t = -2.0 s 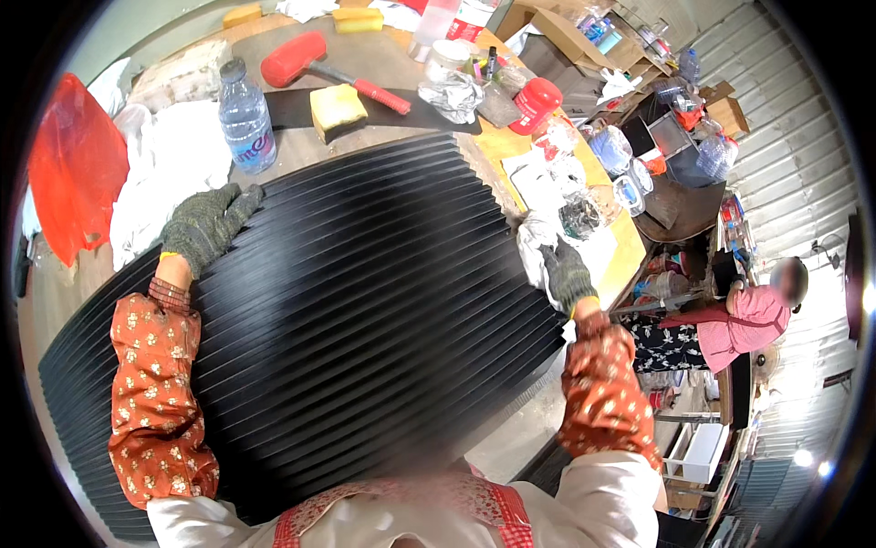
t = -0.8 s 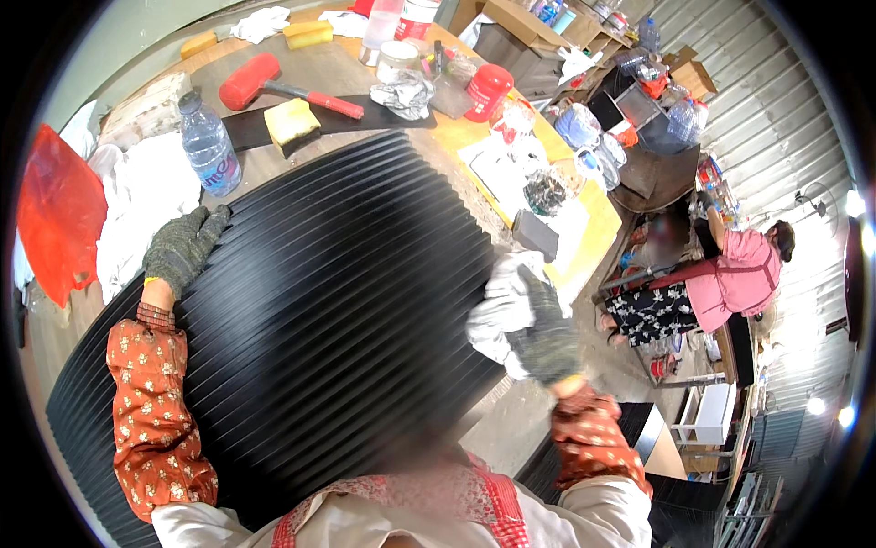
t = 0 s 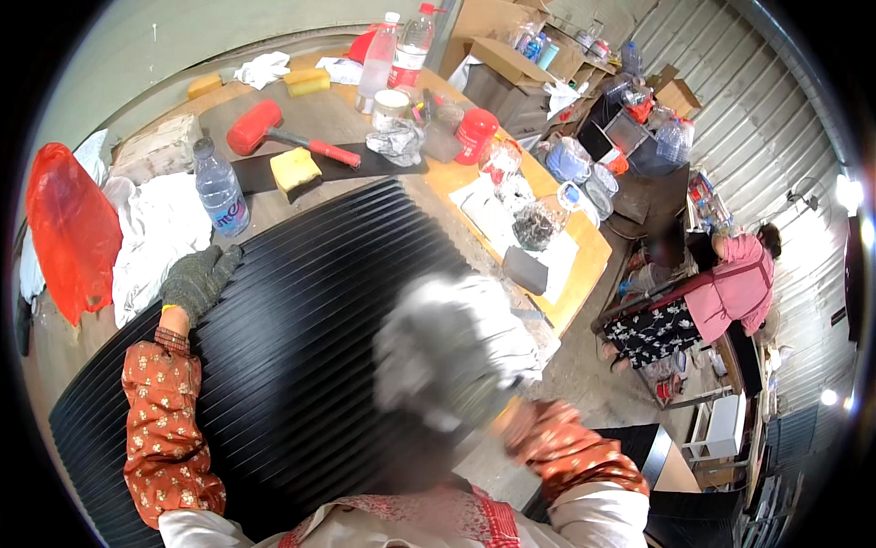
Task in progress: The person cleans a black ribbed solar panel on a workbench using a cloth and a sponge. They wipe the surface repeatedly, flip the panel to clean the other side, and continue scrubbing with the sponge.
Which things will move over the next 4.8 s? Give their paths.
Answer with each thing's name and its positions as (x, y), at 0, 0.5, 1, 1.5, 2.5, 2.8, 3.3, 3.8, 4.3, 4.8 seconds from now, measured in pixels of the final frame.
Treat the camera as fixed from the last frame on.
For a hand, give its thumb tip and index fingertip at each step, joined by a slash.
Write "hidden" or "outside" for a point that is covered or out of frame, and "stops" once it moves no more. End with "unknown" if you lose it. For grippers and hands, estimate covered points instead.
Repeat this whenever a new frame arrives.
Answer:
stained white wiping cloth: (452, 342) (455, 281) (442, 272) (374, 187) (203, 300) (77, 438) (107, 469) (133, 528) (72, 447) hidden
left hand: (237, 256)/(215, 259) (231, 257)/(210, 271) (230, 260)/(211, 273) (204, 281)/(188, 281) outside/(150, 538) outside/(153, 541) outside/(154, 546) (191, 547)/(168, 535) outside outside/(173, 540)
right hand: (413, 367)/(409, 325) (427, 278)/(427, 239) (447, 260)/(464, 240) (400, 167)/(404, 112) (185, 331)/(184, 292) unknown

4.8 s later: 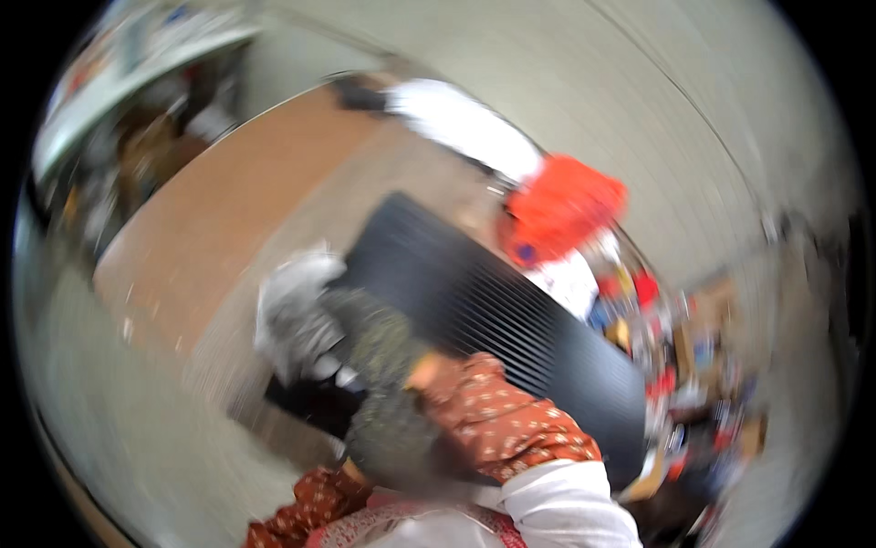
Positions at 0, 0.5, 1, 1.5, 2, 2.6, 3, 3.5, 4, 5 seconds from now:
stained white wiping cloth: (300, 315) (533, 431) (621, 525) (653, 500) (646, 447) (648, 458) stops
white sponge block with a dark face: (653, 414) (653, 414) (653, 414) (653, 414) (653, 414) (653, 414) (650, 410) (659, 427) (648, 448) (645, 460)
left hand: (424, 432)/(424, 407) (394, 432)/(392, 400) (559, 473)/(569, 448) (590, 482)/(602, 459) (596, 479)/(605, 458) (608, 471)/(610, 454) stops
right hand: (323, 340)/(322, 299) (552, 455)/(568, 435) (634, 531)/(634, 530) (648, 512)/(653, 508) (644, 465)/(650, 448) (645, 415)/(652, 398) (647, 419)/(645, 413) (656, 441)/(660, 418) (638, 464)/(651, 441) (645, 466)/(644, 456)

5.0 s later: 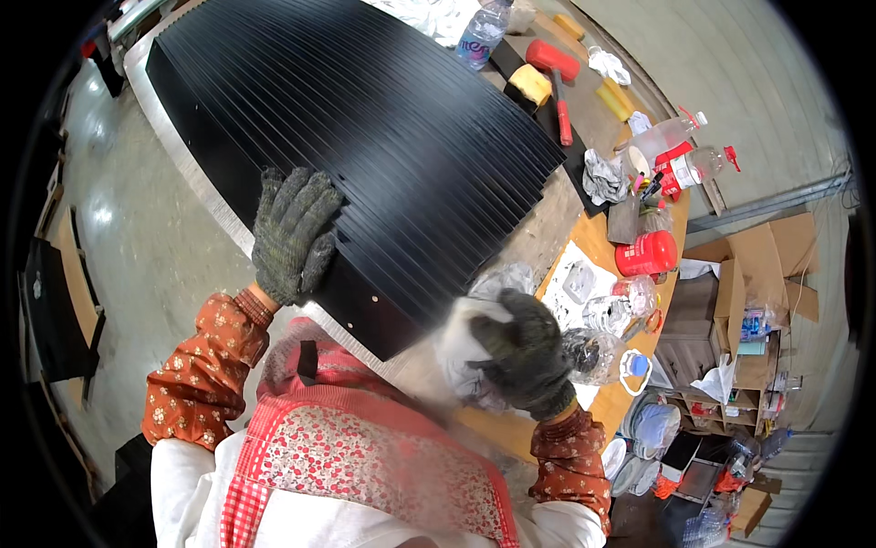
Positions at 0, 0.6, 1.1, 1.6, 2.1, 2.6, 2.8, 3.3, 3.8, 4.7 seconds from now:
white sponge block with a dark face: (472, 333) (491, 310) (484, 284) (460, 287) (566, 209) (535, 207) (584, 181) (548, 213) (573, 190) (410, 274)
left hand: (326, 239)/(334, 193) (328, 240)/(334, 193) (331, 243)/(336, 198) (331, 245)/(335, 200) (325, 248)/(329, 203) (318, 252)/(323, 209) (318, 252)/(322, 206) (316, 251)/(322, 209) (316, 244)/(322, 199) (316, 252)/(321, 211)
right hand: (470, 355)/(469, 318) (496, 332)/(484, 301) (495, 309)/(482, 270) (473, 281)/(486, 261) (544, 228)/(538, 188) (534, 229)/(533, 180) (556, 218)/(555, 172) (538, 233)/(538, 196) (536, 222)/(569, 172) (420, 290)/(411, 261)

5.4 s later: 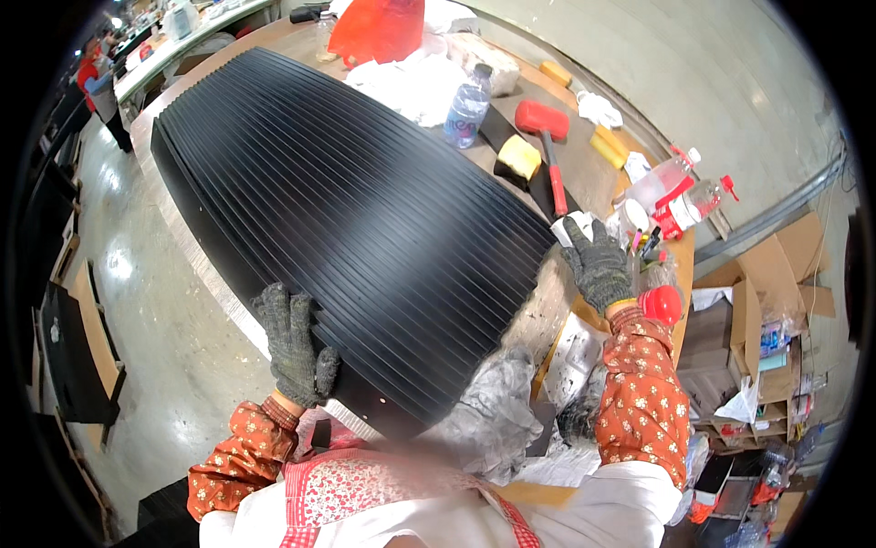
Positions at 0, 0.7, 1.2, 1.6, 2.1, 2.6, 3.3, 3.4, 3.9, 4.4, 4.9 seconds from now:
white sponge block with a dark face: (574, 230) (464, 360) (497, 315) (462, 378) (507, 271) (548, 248) (479, 271) (479, 280) (343, 344) (478, 435) (488, 460)
left hand: (334, 349)/(301, 298) (331, 349)/(300, 300) (332, 349)/(300, 299) (331, 347)/(297, 296) (331, 346)/(297, 296) (335, 346)/(304, 297) (269, 289)/(258, 241) (263, 281)/(255, 234) (305, 356)/(344, 276) (469, 479)/(482, 395) (468, 493)/(478, 414)
right hand: (551, 254)/(536, 240) (470, 360)/(480, 336) (493, 334)/(504, 315) (467, 386)/(472, 354) (503, 306)/(500, 289) (522, 268)/(516, 238) (526, 257)/(471, 249) (523, 270)/(472, 261) (386, 351)/(355, 322) (566, 452)/(576, 438) (622, 424)/(638, 399)

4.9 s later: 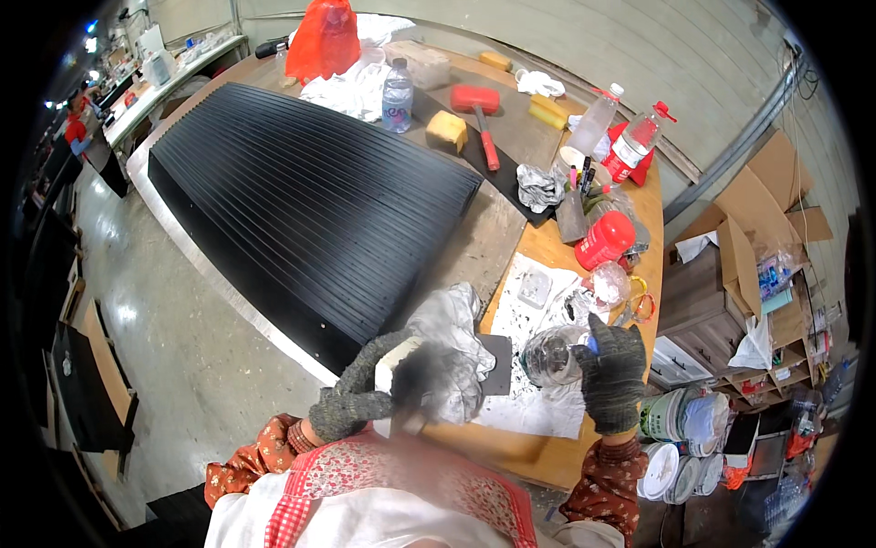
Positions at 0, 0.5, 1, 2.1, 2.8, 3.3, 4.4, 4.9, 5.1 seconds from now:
white sponge block with a dark face: (415, 375) (405, 368) (404, 366) (461, 366) (489, 366) (505, 363) (492, 339) (487, 341) (497, 352)
clear cut-off bottle with blue cap and white handle: (556, 355) (562, 224) (551, 236) stops
small flat scraper blade: hidden hidden hidden hidden hidden (566, 367) (502, 373) (560, 369) (552, 360)
left hand: (389, 404)/(407, 333) (363, 365)/(408, 329) (368, 355)/(402, 339) (429, 333)/(464, 345) (468, 341)/(492, 350) (492, 332)/(519, 350) (469, 326)/(499, 330) (460, 317)/(493, 329) (477, 322)/(509, 340)
right hand: (584, 350)/(595, 318) (584, 209)/(595, 178) (560, 209)/(567, 187) (553, 307)/(563, 296) (572, 357)/(574, 356) (580, 374)/(585, 368) (482, 402)/(500, 373) (550, 394)/(555, 375) (558, 377)/(560, 363)

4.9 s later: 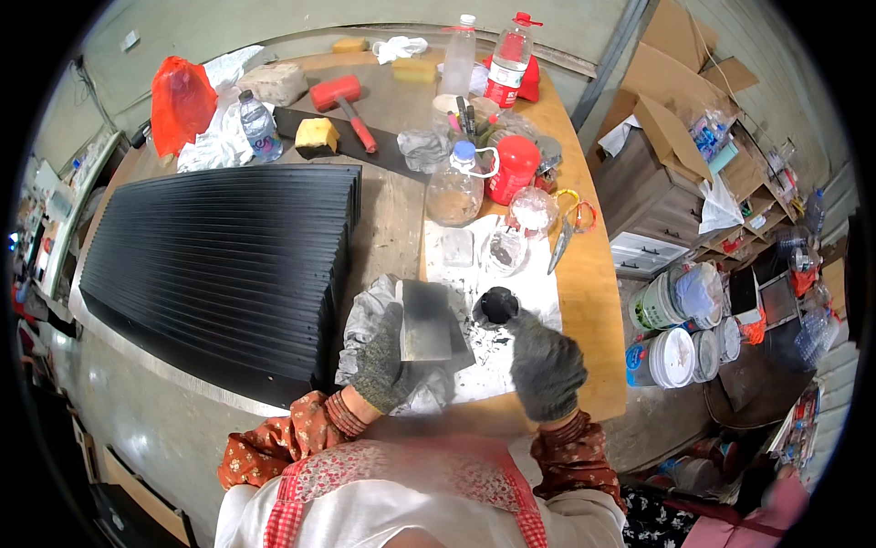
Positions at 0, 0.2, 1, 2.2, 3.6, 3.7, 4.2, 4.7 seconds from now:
white sponge block with a dark face: (426, 321) (440, 326) (447, 334) (448, 335) (419, 328) (418, 330) (414, 320) (421, 328)
small flat scraper blade: (508, 316) (501, 308) (483, 316) (491, 317) (468, 330) (489, 319) (426, 349) (438, 345)
left hand: (389, 309)/(427, 306) (407, 307)/(447, 309) (416, 314)/(454, 315) (414, 311)/(454, 322) (383, 307)/(423, 303) (380, 303)/(427, 305) (401, 342)/(401, 302) (408, 347)/(393, 306)
right hand: (510, 345)/(506, 325) (515, 323)/(512, 308) (514, 311)/(505, 308) (519, 314)/(510, 305) (496, 344)/(495, 326) (517, 323)/(513, 312) (440, 396)/(443, 375) (449, 366)/(448, 339)

